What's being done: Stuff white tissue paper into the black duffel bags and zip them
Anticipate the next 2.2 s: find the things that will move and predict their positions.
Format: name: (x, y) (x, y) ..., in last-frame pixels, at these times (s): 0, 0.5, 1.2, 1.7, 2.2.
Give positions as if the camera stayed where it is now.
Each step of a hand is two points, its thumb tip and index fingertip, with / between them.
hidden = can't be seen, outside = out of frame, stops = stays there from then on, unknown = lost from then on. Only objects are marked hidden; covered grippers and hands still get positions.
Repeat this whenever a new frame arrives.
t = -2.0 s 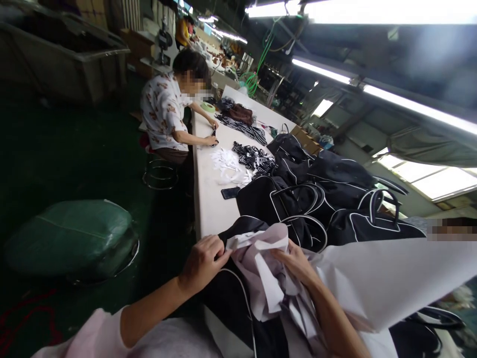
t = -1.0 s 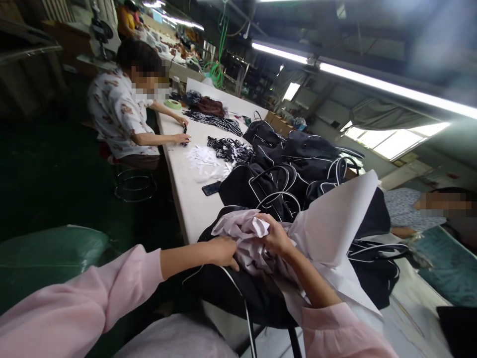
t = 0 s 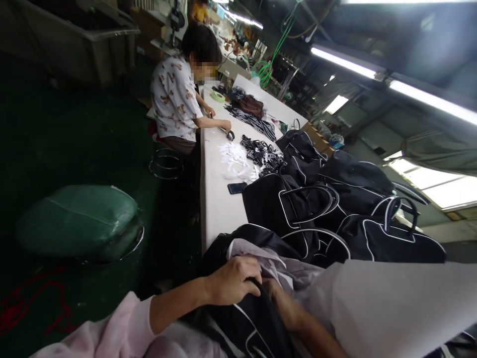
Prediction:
white tissue paper sheet: (309, 293) (300, 289) (301, 289) (300, 294) hidden
black duffel bag with white piping: (246, 308) (243, 304) (247, 293) (245, 293) (247, 296)
left hand: (260, 294)/(261, 292) (235, 262)/(240, 247) (241, 294)/(250, 297) (244, 306)/(247, 297) (245, 282)/(245, 288)
right hand: (246, 302)/(250, 310) (284, 278)/(279, 257) (250, 289)/(240, 270) (249, 279)/(240, 261) unknown

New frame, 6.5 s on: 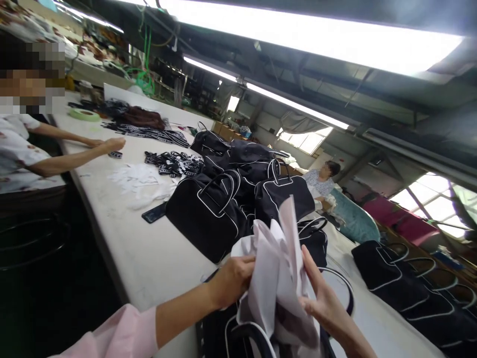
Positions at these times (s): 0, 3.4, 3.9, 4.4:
black duffel bag with white piping: (250, 333) outside outside outside
left hand: (256, 275)/(265, 286) (210, 282)/(205, 301) outside outside/(213, 348)

